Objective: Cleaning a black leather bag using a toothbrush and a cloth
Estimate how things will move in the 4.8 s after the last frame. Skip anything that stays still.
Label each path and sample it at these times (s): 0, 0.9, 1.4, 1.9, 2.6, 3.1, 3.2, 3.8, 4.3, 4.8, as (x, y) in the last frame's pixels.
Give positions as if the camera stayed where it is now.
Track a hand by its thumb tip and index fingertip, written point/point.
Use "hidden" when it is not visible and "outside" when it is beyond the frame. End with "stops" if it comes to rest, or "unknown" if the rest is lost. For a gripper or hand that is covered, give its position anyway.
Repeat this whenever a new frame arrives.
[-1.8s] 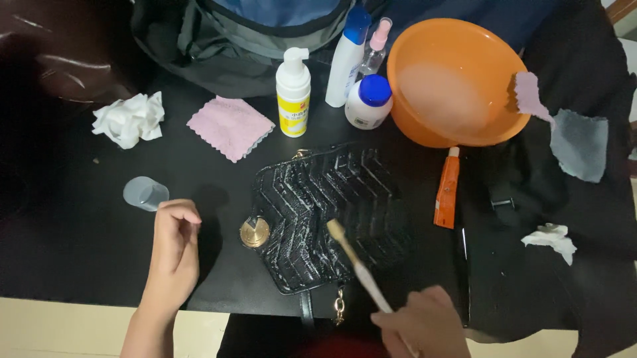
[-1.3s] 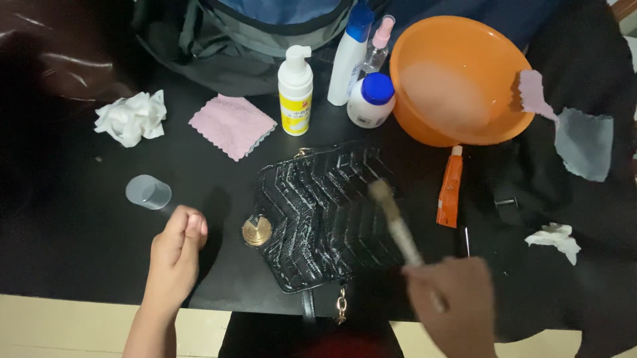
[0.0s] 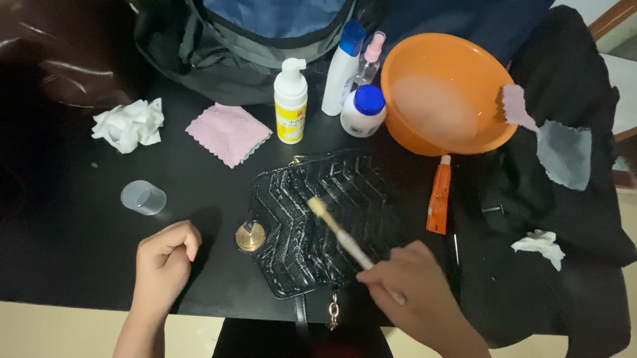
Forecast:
white toothbrush with a yellowish head: (354, 250) (382, 203) (335, 216) (366, 201) (332, 221) (337, 211) (366, 202) (367, 215) (413, 202) (427, 179)
left hand: (180, 259)/(185, 262) (179, 261)/(185, 262) (180, 261)/(185, 264) (180, 263)/(185, 263) (181, 262)/(186, 265) (180, 261)/(181, 265) (181, 261)/(181, 265) (178, 259)/(169, 265) (179, 258)/(172, 265) (184, 252)/(176, 264)
right hand: (368, 284)/(362, 282) (387, 230)/(380, 230) (342, 248)/(331, 248) (365, 229)/(369, 199) (344, 251)/(337, 227) (346, 239)/(338, 218) (370, 229)/(364, 204) (374, 247)/(369, 221) (438, 216)/(434, 205) (467, 168)/(463, 181)

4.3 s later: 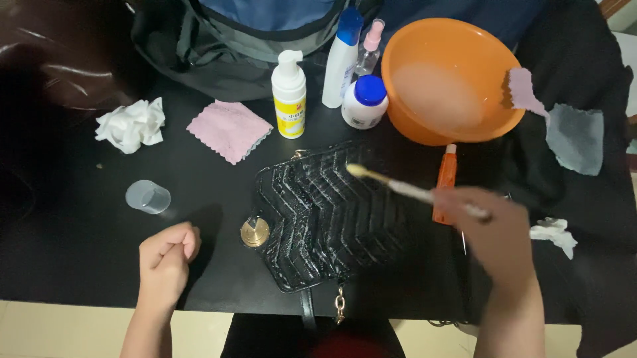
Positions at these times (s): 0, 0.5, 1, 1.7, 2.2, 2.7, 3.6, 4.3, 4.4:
white toothbrush with a yellowish head: (416, 192) (430, 169) (427, 157) (455, 211) (427, 178) (420, 160) (413, 205) (407, 217) (415, 225)
right hand: (443, 206)/(438, 195) (471, 155)/(467, 169) (470, 158)/(457, 166) (488, 169)/(482, 189) (467, 165)/(463, 172) (466, 169)/(455, 168) (452, 170)/(440, 186) (439, 176)/(428, 198) (438, 182)/(434, 203)

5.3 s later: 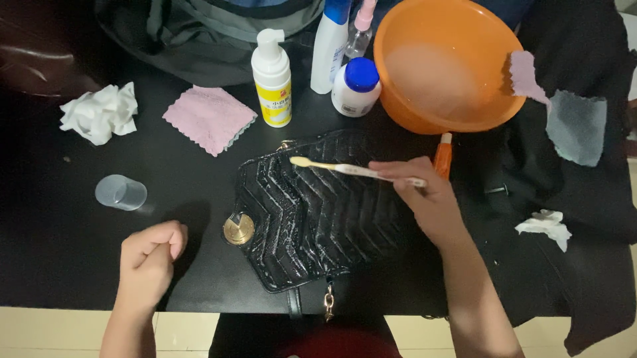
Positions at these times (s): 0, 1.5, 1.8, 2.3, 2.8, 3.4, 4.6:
white toothbrush with a yellowish head: (358, 171) (385, 239) (374, 206) (370, 221) (366, 215) (374, 213) (381, 203)
right hand: (394, 181)/(381, 179) (418, 204)/(414, 225) (418, 188)/(411, 209) (408, 201)/(398, 219) (398, 198)/(390, 212) (410, 197)/(398, 207) (422, 185)/(403, 197)

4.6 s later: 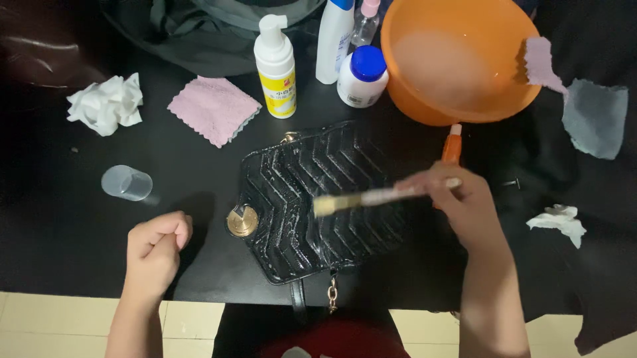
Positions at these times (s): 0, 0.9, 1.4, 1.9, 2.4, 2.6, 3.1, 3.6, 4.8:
white toothbrush with a yellowish head: (386, 195) (404, 177) (414, 203) (425, 196) (439, 162) (441, 163) (447, 150) (441, 159) (444, 210)
right hand: (428, 177)/(409, 189) (450, 161)/(433, 178) (461, 164)/(446, 186) (471, 161)/(471, 183) (494, 154)/(486, 171) (505, 154)/(486, 167) (513, 150)/(493, 164) (467, 155)/(486, 164) (463, 186)/(478, 188)

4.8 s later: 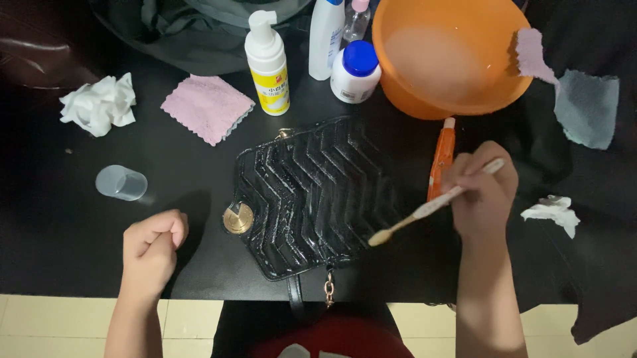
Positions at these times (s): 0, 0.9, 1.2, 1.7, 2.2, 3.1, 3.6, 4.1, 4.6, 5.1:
white toothbrush with a yellowish head: (437, 203) (453, 153) (486, 97) (488, 76) (573, 78) (571, 101) (604, 113) (582, 124) (605, 86) (533, 110)
left hand: (170, 244)/(165, 251) (169, 246)/(165, 251) (169, 242)/(164, 249) (168, 242)/(164, 248) (173, 235)/(167, 247) (165, 251)/(158, 260) (161, 251)/(157, 262) (162, 251)/(159, 257) (154, 255)/(159, 256) (170, 235)/(156, 244)
right hand: (456, 178)/(470, 180) (516, 154)/(499, 162) (528, 108)/(514, 100) (508, 70)/(494, 84) (614, 108)/(614, 94) (607, 135)/(602, 133) outside/(636, 149) (633, 153)/(619, 158) (608, 136)/(630, 120) (560, 136)/(569, 145)

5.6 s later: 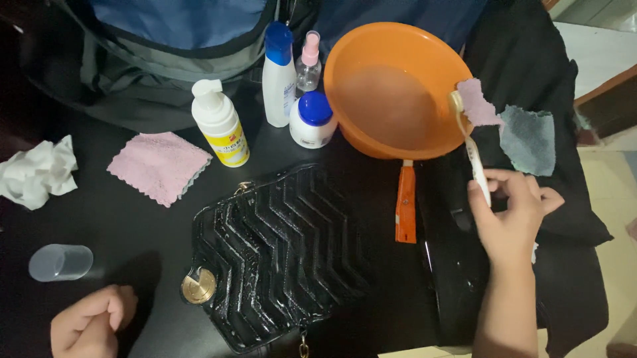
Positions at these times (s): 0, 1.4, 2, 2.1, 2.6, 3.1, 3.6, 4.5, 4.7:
white toothbrush with a yellowish head: (472, 149) (455, 127) (464, 128) (468, 128) (456, 134) (435, 133) stops
left hand: (122, 319)/(104, 335) (126, 316)/(113, 332) (126, 316)/(110, 334) (125, 317)/(110, 335) (124, 319)/(113, 333) (123, 317)/(109, 334) (121, 324)/(106, 335) (57, 283)/(72, 275) (15, 201)/(4, 198)
right hand: (475, 185)/(479, 179) (470, 129)/(486, 132) (472, 132)/(506, 151) (480, 126)/(528, 136) (491, 139)/(487, 133) (457, 138)/(468, 157) (503, 177)/(494, 196) (431, 279)/(416, 268) (415, 278)/(415, 270)

